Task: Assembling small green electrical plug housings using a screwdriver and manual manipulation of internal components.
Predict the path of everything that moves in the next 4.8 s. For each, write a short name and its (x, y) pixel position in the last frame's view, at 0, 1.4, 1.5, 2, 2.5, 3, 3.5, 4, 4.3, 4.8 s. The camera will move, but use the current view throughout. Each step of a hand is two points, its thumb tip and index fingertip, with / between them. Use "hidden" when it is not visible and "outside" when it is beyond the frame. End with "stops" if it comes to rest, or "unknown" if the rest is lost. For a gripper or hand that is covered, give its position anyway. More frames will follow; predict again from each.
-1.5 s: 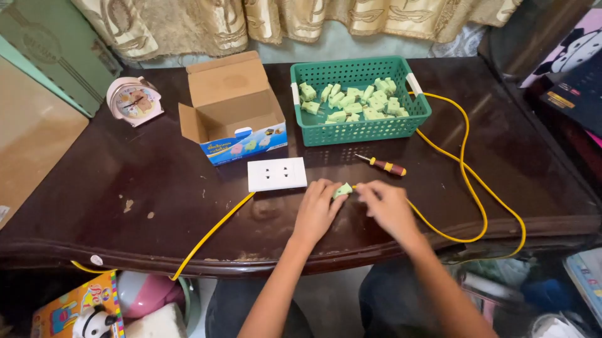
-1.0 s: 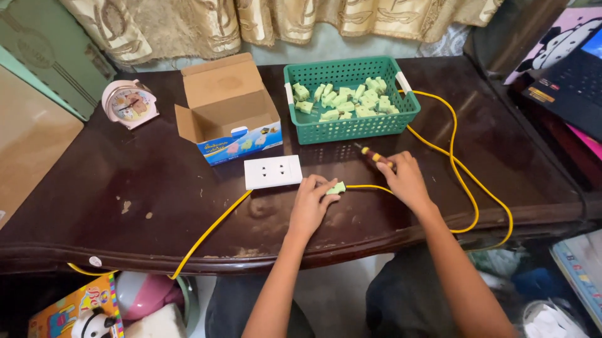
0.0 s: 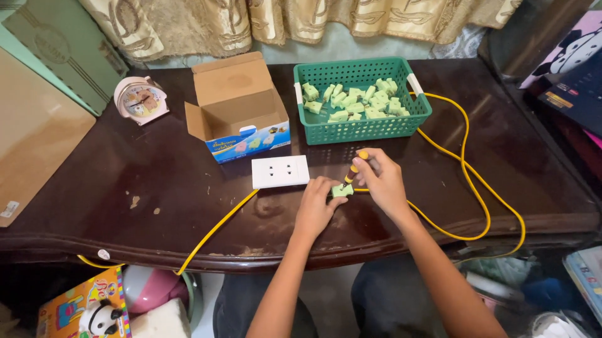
red and yellow screwdriver: (354, 170) (346, 173) stops
right hand: (356, 160)/(356, 154) (340, 166)/(350, 162) (342, 165)/(351, 162) (344, 165)/(344, 162) (346, 163)/(331, 149) (341, 163)/(340, 155) (339, 161)/(349, 155) (338, 165)/(345, 156) (344, 157)/(337, 156) (339, 162)/(348, 159)

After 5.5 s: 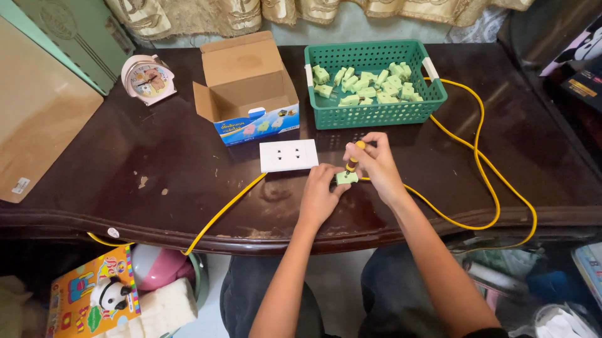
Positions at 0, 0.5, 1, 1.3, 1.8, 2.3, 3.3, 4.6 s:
red and yellow screwdriver: (354, 159) (353, 158) (352, 156) (353, 158) (353, 157) (354, 158) (361, 156) (396, 151)
green plug housing: (347, 177) (346, 178) (347, 178) (346, 178) (346, 179) (348, 178) (350, 194) (351, 193)
left hand: (349, 187)/(344, 173) (350, 187)/(344, 174) (350, 187)/(344, 173) (350, 187)/(344, 173) (350, 188)/(345, 174) (349, 188)/(345, 174) (352, 207)/(336, 166) (369, 197)/(340, 172)
right hand: (351, 144)/(362, 139) (366, 136)/(351, 132) (358, 142)/(349, 139) (352, 150)/(355, 136) (363, 137)/(348, 138) (357, 143)/(351, 137) (367, 139)/(361, 134) (401, 156)/(408, 149)

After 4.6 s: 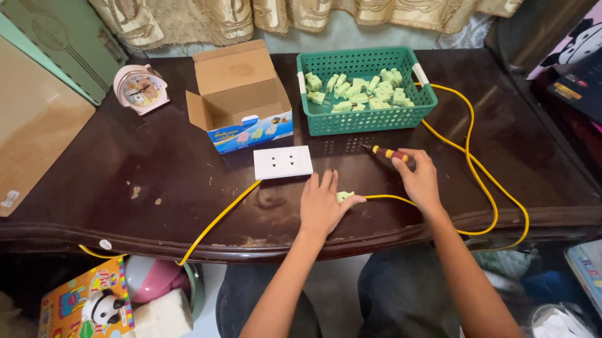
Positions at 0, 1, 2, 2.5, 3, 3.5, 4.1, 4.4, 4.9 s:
green plug housing: (345, 196) (343, 197) (335, 185) stops
brass plug pin: hidden hidden hidden hidden (325, 180) (326, 181) (328, 185) (323, 186) (310, 185)
brass plug pin: hidden hidden hidden hidden (324, 185) (326, 185) (329, 188) (323, 189) (310, 188)
left hand: (363, 199)/(334, 175) (347, 210)/(337, 185) (340, 184)/(336, 169) (339, 205)/(332, 175) (332, 191)/(327, 170) (328, 183)/(329, 177) (331, 185)/(331, 178) (321, 188)/(322, 183) (306, 187)/(305, 185)
right hand: (393, 158)/(400, 150) (364, 200)/(366, 190) (351, 190)/(354, 189) (353, 188)/(356, 188) (360, 183)/(360, 183) (360, 183)/(360, 182) (357, 187)/(356, 184) (359, 185)/(358, 182) (397, 148)/(402, 147)

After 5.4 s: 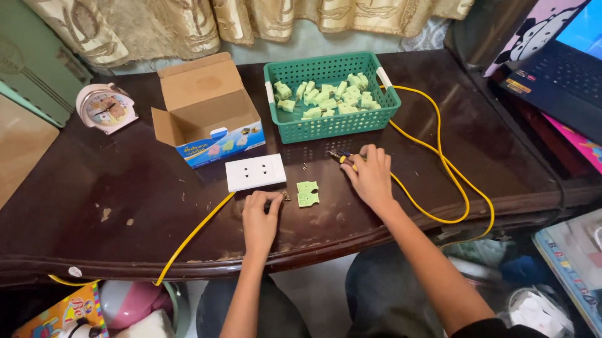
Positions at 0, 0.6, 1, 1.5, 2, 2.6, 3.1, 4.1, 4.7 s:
red and yellow screwdriver: (348, 162) (332, 183) (319, 191) (319, 189) (319, 189) (321, 189) (320, 185) (320, 186) (321, 190)
brass plug pin: (286, 196) (287, 173) (291, 178) (297, 180) (296, 180) (298, 179) stops
left hand: (280, 197)/(280, 198) (286, 178)/(283, 169) (289, 182)/(286, 175) (296, 187)/(293, 179) (295, 185)/(292, 179) (298, 187)/(296, 178) (300, 188)/(297, 180) stops
right hand: (343, 167)/(353, 161) (321, 187)/(333, 179) (312, 194)/(314, 183) (312, 193)/(314, 182) (313, 192)/(315, 181) (317, 193)/(322, 184) (318, 188)/(319, 180) (318, 189)/(320, 182) (315, 193)/(316, 181)

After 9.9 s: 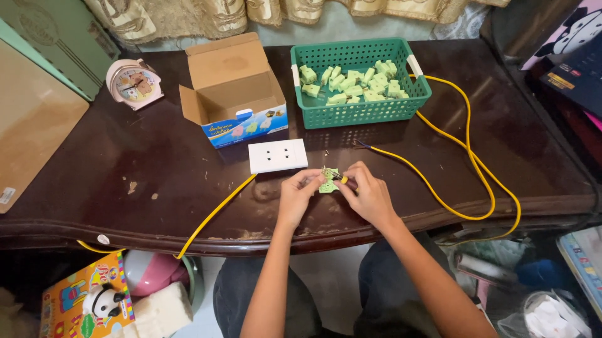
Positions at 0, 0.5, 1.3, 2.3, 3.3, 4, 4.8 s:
brass plug pin: (324, 170) (323, 170) (323, 170) (322, 170) (321, 182) stops
left hand: (324, 178)/(324, 171) (323, 177)/(323, 172) (323, 178)/(322, 172) (321, 177)/(321, 170) (316, 184)/(322, 184) (303, 184)/(302, 182) (309, 165)/(307, 163)

